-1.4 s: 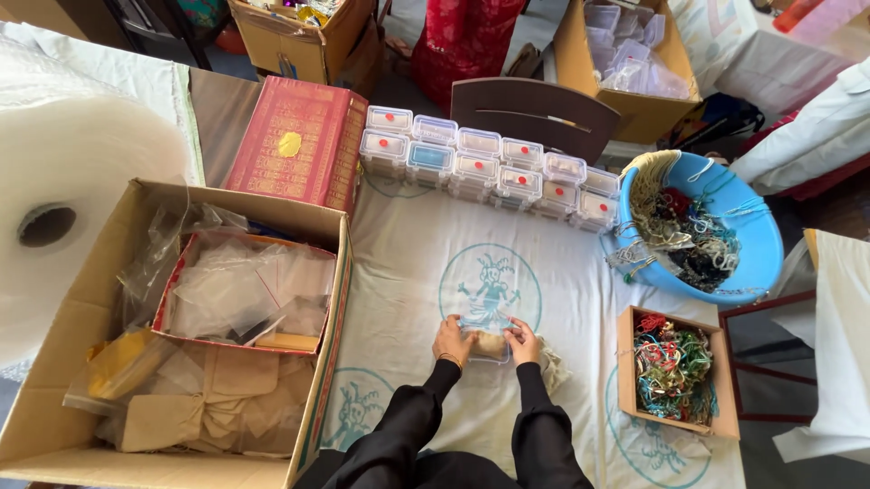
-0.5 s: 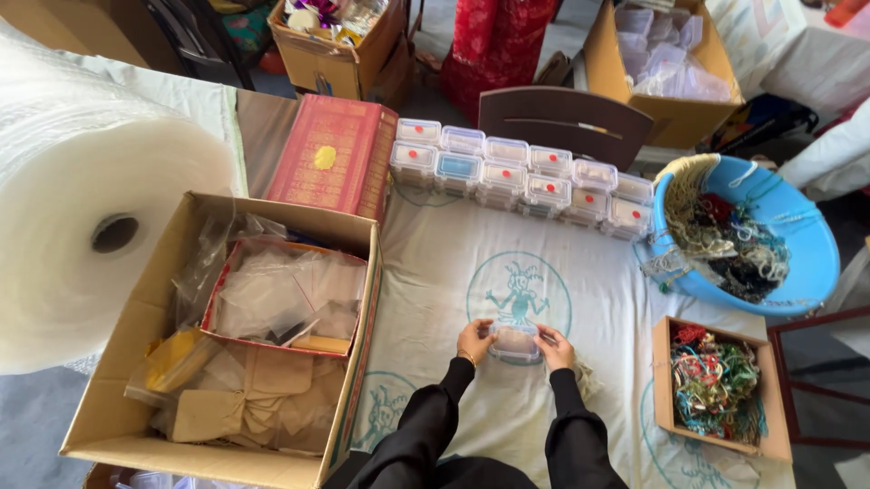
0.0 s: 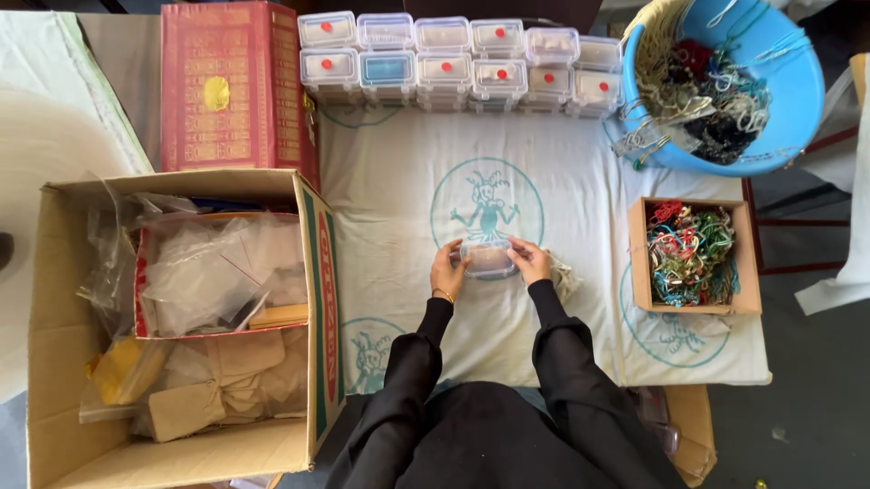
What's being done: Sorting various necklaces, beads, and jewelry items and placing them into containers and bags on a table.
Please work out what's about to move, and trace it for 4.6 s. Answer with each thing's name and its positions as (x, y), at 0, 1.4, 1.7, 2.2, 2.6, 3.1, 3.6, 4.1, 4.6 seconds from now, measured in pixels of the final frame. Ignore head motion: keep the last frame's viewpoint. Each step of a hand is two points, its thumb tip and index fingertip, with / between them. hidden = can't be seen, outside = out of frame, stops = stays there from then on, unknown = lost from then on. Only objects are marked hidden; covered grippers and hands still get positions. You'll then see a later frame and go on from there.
white wiping cloth: (563, 278) (563, 278) (563, 278) (532, 257) (486, 247) (497, 236) (501, 233) (517, 238) (520, 260)
left hand: (469, 260)/(461, 239) (469, 253)/(466, 233) (476, 260)/(468, 233) (475, 277)/(470, 232) (463, 272)/(467, 235) (470, 273)/(469, 236) (480, 273)/(470, 234) (484, 274)/(474, 233) (485, 271)/(477, 230)
right hand: (508, 250)/(509, 236) (506, 266)/(506, 238) (501, 281)/(514, 246) (548, 261)/(544, 248) (465, 272)/(475, 243) (468, 263)/(475, 235) (469, 270)/(490, 230) (492, 275)/(504, 234) (494, 294)/(502, 253)

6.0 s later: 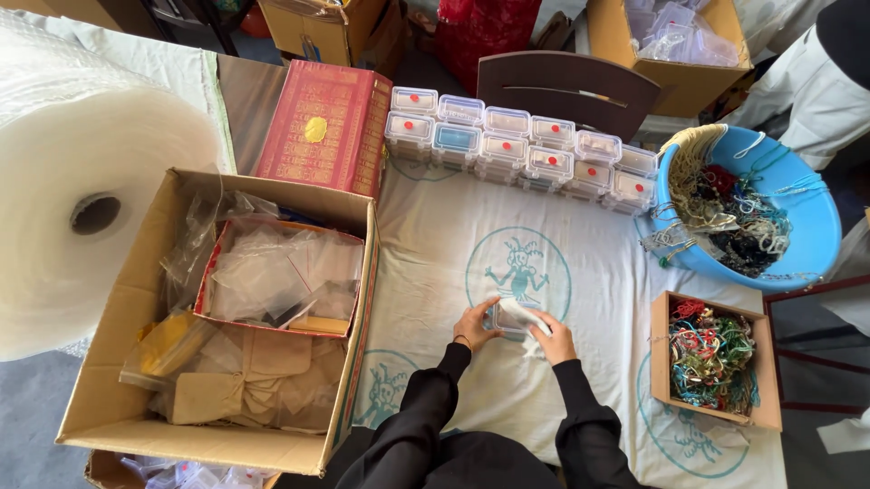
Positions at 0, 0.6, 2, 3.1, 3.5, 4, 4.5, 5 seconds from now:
white wiping cloth: (525, 321) (537, 341) (512, 327) (524, 345) (525, 312) (533, 324) (518, 326) (518, 322)
right hand: (531, 326)/(527, 310) (481, 357)/(498, 316) (488, 361)/(501, 317) (477, 358)/(497, 314) (489, 328)/(515, 290) (501, 341)/(524, 302) (486, 361)/(506, 314) (475, 345)/(498, 305)

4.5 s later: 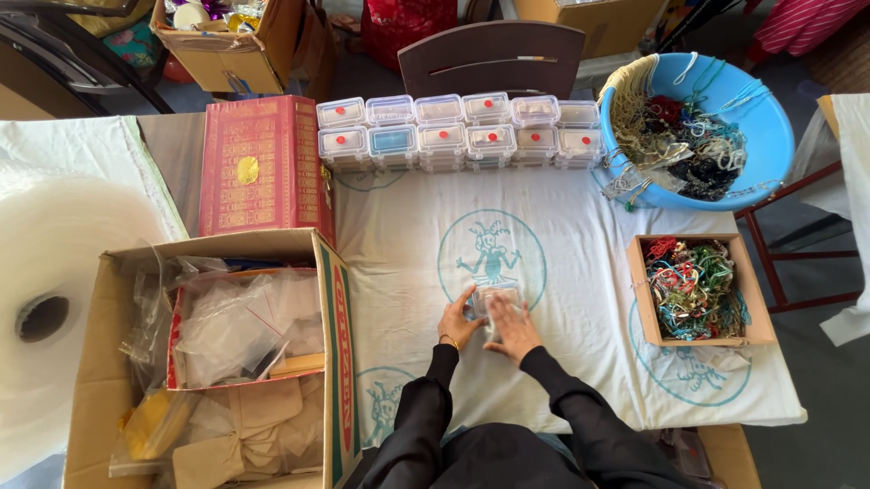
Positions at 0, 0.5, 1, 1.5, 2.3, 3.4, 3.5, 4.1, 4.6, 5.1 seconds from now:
small clear plastic container: (495, 303) (491, 300) (490, 305) (486, 300) (498, 300) (528, 219) (539, 179) (535, 137) (506, 146) (506, 146)
clear plastic container lid: (495, 300) (491, 297) (490, 302) (486, 297) (498, 297) (528, 217) (540, 177) (535, 134) (506, 140) (506, 140)
white wiping cloth: (503, 306) (502, 302) (504, 296) (512, 299) (545, 319) (546, 314) (546, 316) (545, 319) (544, 323) (537, 319)
left hand: (482, 324)/(473, 284) (475, 319)/(474, 282) (482, 323)/(473, 286) (485, 322)/(469, 284) (488, 324)/(472, 286) (519, 240)/(529, 204) (530, 202)/(539, 167) (528, 156)/(536, 131) (521, 261)/(515, 231) (382, 339)/(364, 316)
right hand: (480, 347)/(489, 297) (466, 334)/(478, 290) (470, 329)/(488, 284) (486, 323)/(500, 278) (550, 330)/(549, 301) (550, 329)/(554, 302) (549, 328)/(555, 301) (548, 333)/(554, 304) (546, 337)/(550, 309) (539, 334)/(545, 308)

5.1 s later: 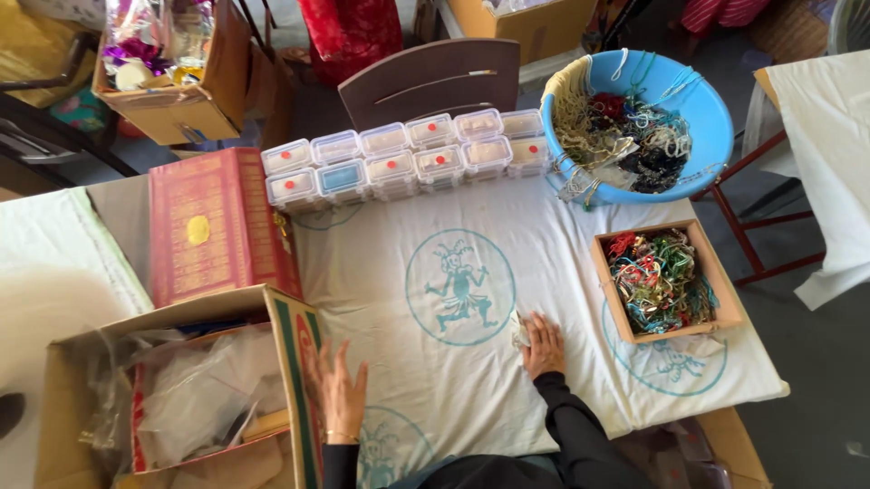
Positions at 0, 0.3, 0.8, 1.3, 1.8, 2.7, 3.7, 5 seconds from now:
white wiping cloth: (519, 331) (518, 336) (512, 335) (508, 334) (505, 337) (472, 372) (465, 362) (459, 364)
left hand: (364, 363)/(344, 341) (341, 376)/(321, 353) (338, 383)/(317, 358) (341, 391)/(328, 376) (339, 385)/(329, 375) (456, 357)/(452, 359) (448, 355)/(446, 356) (441, 357)/(440, 359)
right hand: (523, 346)/(526, 320) (522, 348)/(526, 322) (515, 346)/(520, 321) (510, 348)/(514, 323) (509, 351)/(513, 323) (545, 352)/(542, 338) (662, 302)/(669, 295) (597, 307)/(596, 288)

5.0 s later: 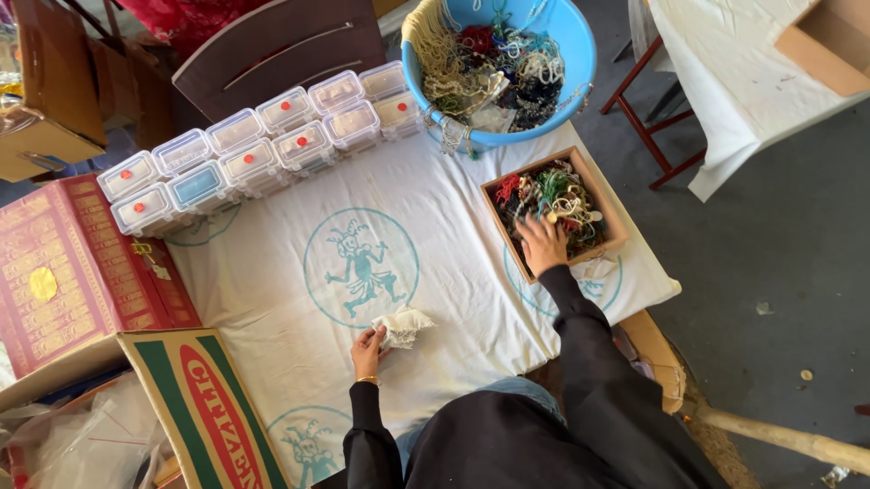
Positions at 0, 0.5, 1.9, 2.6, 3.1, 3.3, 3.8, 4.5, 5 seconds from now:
black and white beaded strand: hidden hidden (553, 245) (591, 210) (573, 205) (562, 215) (551, 222) hidden hidden
right hand: (521, 240)/(516, 222) (542, 213)/(546, 205) (529, 245)/(534, 246) (611, 204)/(605, 206) (627, 197)/(583, 185) (584, 207)/(561, 192) (547, 225)/(551, 209) (537, 218)/(546, 204) (558, 225)/(556, 223)

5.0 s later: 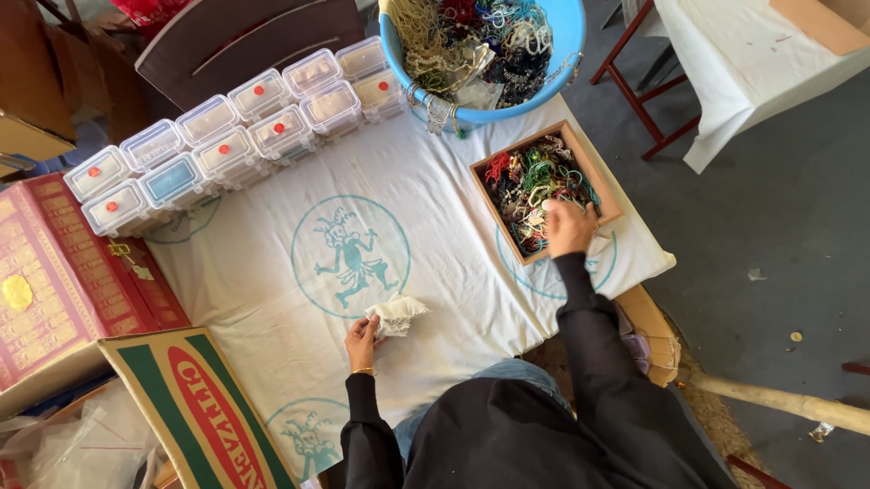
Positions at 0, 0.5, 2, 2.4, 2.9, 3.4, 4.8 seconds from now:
thin teal cord: hidden hidden (602, 146) (444, 208) (420, 231) stops
teal tasseled cord bunch: hidden hidden (570, 228) (550, 204) (533, 182) (390, 201) (371, 224)
left hand: (375, 315)/(377, 317) (371, 322)/(372, 324) (375, 315)/(376, 319) (360, 333)/(339, 326) (357, 355)/(348, 346) (367, 346)/(359, 334) (355, 365)/(348, 354)
right hand: (550, 207)/(549, 205) (578, 200)/(581, 187) (717, 125)/(702, 124) (469, 208)/(468, 157) (534, 189)/(541, 181) (414, 191)/(410, 171) (404, 251)/(400, 244)

